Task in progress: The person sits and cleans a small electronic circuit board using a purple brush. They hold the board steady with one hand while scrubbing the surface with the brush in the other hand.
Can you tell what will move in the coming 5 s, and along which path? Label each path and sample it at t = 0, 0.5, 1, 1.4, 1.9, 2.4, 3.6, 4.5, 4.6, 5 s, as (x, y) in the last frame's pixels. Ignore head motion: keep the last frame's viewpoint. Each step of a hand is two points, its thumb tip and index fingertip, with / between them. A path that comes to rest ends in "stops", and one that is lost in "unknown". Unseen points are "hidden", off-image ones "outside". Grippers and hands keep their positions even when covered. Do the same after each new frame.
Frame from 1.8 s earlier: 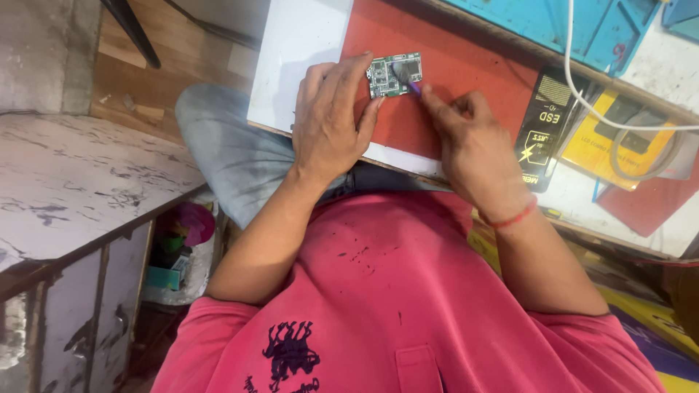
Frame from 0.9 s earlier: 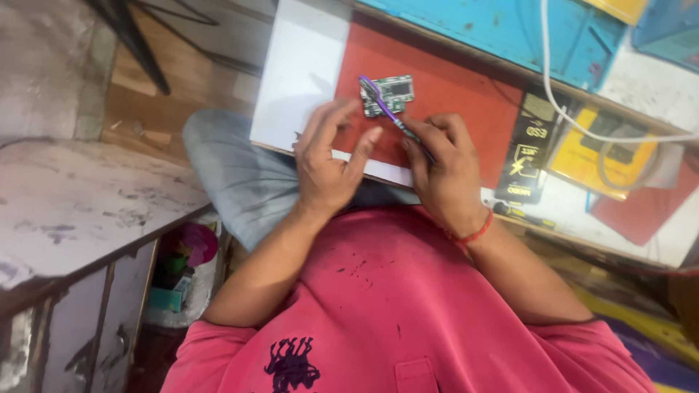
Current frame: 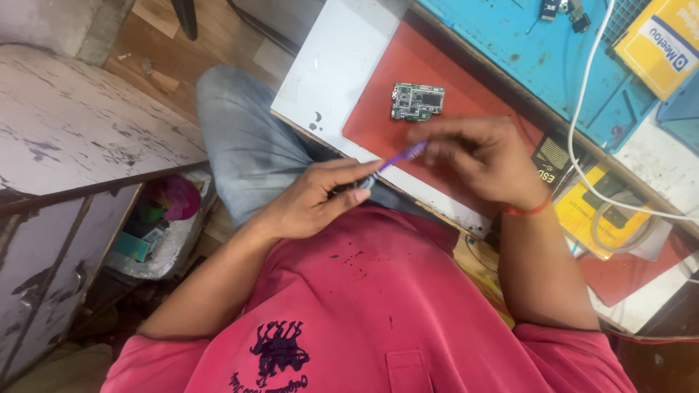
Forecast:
purple toothbrush: (387, 165) (394, 131) (384, 127) (385, 122) (383, 132) (375, 122) (378, 131) (369, 112) (381, 130) (373, 111)
small green circuit board: (417, 102) (404, 100) (398, 97) (405, 100) (403, 101) (412, 103) (407, 104) stops
left hand: (366, 193)/(385, 161) (367, 158)/(384, 122) (351, 159)/(372, 124) (346, 156)/(371, 117) (353, 162)/(373, 128) (347, 152)/(366, 124) (345, 165)/(363, 136) (344, 148)/(357, 116) (348, 160)/(370, 127) (348, 146)/(361, 115)
right hand: (436, 143)/(423, 120) (417, 124)/(432, 85) (425, 116)/(426, 86) (431, 117)/(433, 89) (427, 115)/(427, 86) (427, 116)/(429, 86) (426, 115)/(429, 86) (408, 122)/(419, 81) (409, 115)/(418, 75) (418, 123)/(424, 84)

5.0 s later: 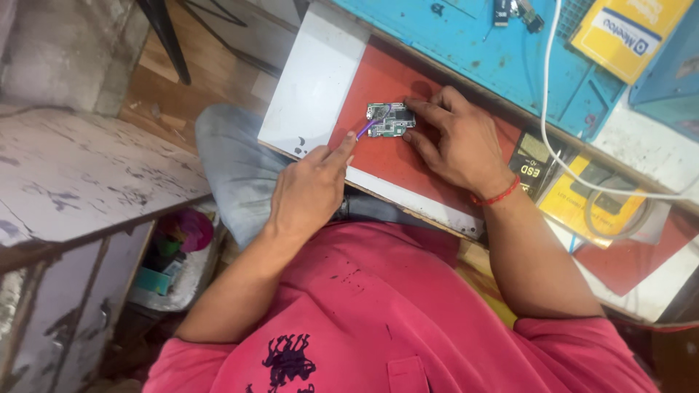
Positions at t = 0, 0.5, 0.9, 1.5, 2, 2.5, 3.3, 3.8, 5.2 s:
purple toothbrush: (363, 131) (357, 130) (363, 146) (362, 145) (370, 151) (373, 139) (360, 126) (360, 130) (355, 135)
left hand: (344, 166)/(352, 136) (344, 169)/(347, 140) (338, 178)/(352, 144) (337, 175)/(354, 143) (336, 182)/(359, 146) (340, 179)/(361, 142) (342, 164)/(351, 133) (345, 167)/(352, 140) (342, 172)/(348, 145)
right hand: (406, 137)/(406, 101) (411, 131)/(407, 102) (412, 127)/(409, 101) (408, 126)/(402, 94) (402, 123)/(396, 92) (399, 121)/(395, 93) (409, 129)/(404, 101) (404, 130)/(399, 101) (391, 141)/(404, 102)

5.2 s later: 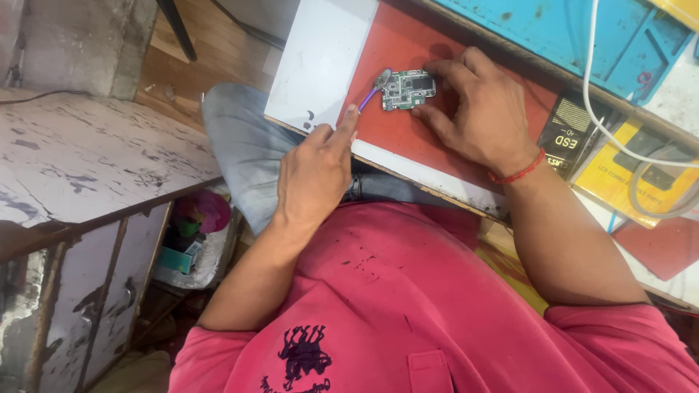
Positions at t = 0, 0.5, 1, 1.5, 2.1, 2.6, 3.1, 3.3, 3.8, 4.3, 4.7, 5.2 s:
purple toothbrush: (364, 103) (360, 91) (382, 98) (388, 125) (365, 111) (356, 98) (367, 109) (356, 99) (362, 100) stops
small green circuit board: (408, 90) (400, 86) (397, 88) (393, 83) (401, 90) (393, 89) stops
left hand: (351, 145)/(356, 114) (350, 136)/(355, 104) (355, 145)/(371, 107) (366, 163)/(379, 116) (341, 158)/(352, 118) (339, 148)/(346, 109) (342, 154)/(355, 111) (340, 148)/(348, 111) (340, 146)/(352, 107) stops
right hand: (404, 106)/(418, 60) (395, 117)/(424, 83) (409, 103)/(408, 70) (407, 94)/(410, 58) (417, 103)/(415, 71) (413, 118)/(417, 80) (402, 111)/(407, 68) (403, 108)/(405, 65) (412, 97)/(407, 65) (421, 98)/(421, 72) (420, 100)/(421, 72) (412, 94)/(411, 63)

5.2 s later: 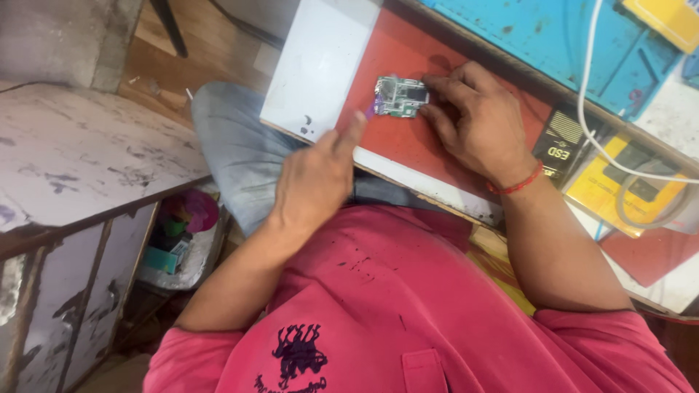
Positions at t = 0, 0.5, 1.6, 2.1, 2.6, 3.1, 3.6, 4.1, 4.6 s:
purple toothbrush: (368, 114) (359, 110) (355, 87) (356, 94) (396, 109) (380, 105) (394, 122) (390, 134) (351, 98)
left hand: (342, 157)/(358, 116) (334, 155)/(346, 116) (336, 138)/(351, 96) (337, 144)/(349, 105) (364, 155)/(385, 115) (352, 155)/(369, 113) (358, 166)/(382, 125) (359, 170)/(382, 124) (335, 150)/(344, 112)

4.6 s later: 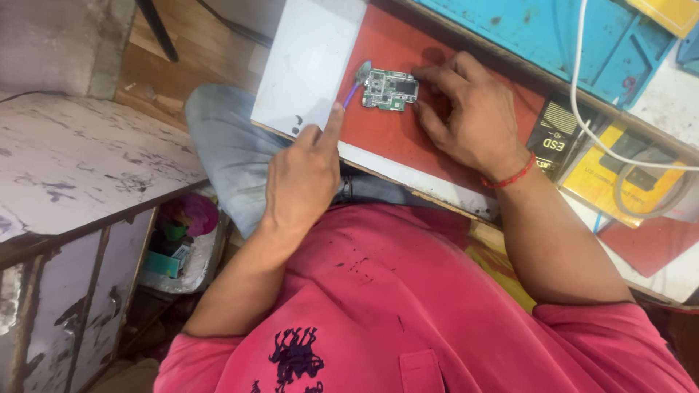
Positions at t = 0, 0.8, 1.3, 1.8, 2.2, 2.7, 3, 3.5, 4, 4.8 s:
purple toothbrush: (348, 98) (352, 106) (358, 107) (360, 104) (360, 116) (365, 115) (354, 103) (359, 111) (366, 115) (363, 122)
right hand: (420, 110)/(418, 80) (413, 106)/(419, 78) (411, 106)/(416, 80) (412, 106)/(418, 80) (412, 104)/(415, 76) (413, 102)/(416, 74) (412, 103)/(417, 76) (406, 97)/(410, 66) (409, 100)/(412, 70) (411, 99)/(417, 70)

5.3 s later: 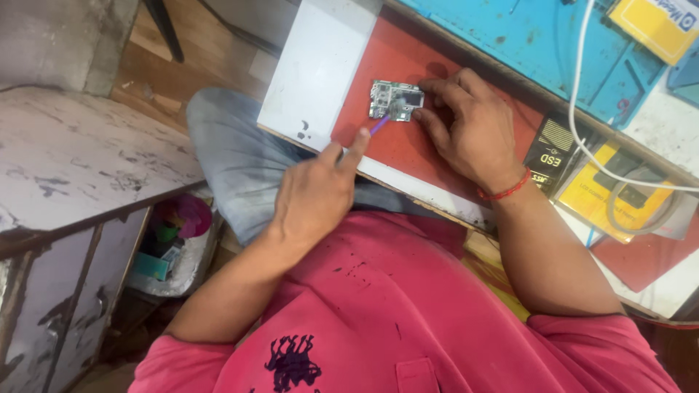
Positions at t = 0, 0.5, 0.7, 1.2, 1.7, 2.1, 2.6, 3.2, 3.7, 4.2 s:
purple toothbrush: (375, 129) (368, 115) (382, 120) (386, 126) (389, 126) (372, 99) (383, 101) (392, 129) (387, 121) (393, 127)
left hand: (341, 162)/(360, 124) (346, 159)/(357, 121) (350, 159)/(370, 120) (351, 162)/(372, 123) (353, 163)/(373, 121) (346, 153)/(362, 105) (355, 156)/(372, 112) (356, 164)/(374, 124) (353, 166)/(371, 119) (358, 165)/(378, 127)
right hand: (419, 111)/(424, 84) (415, 110)/(425, 86) (413, 108)/(418, 81) (414, 107)/(417, 80) (419, 108)/(419, 82) (419, 109)/(421, 83) (422, 111)/(421, 85) (422, 109)/(420, 85) (421, 106)/(418, 82) (414, 96)/(408, 69)

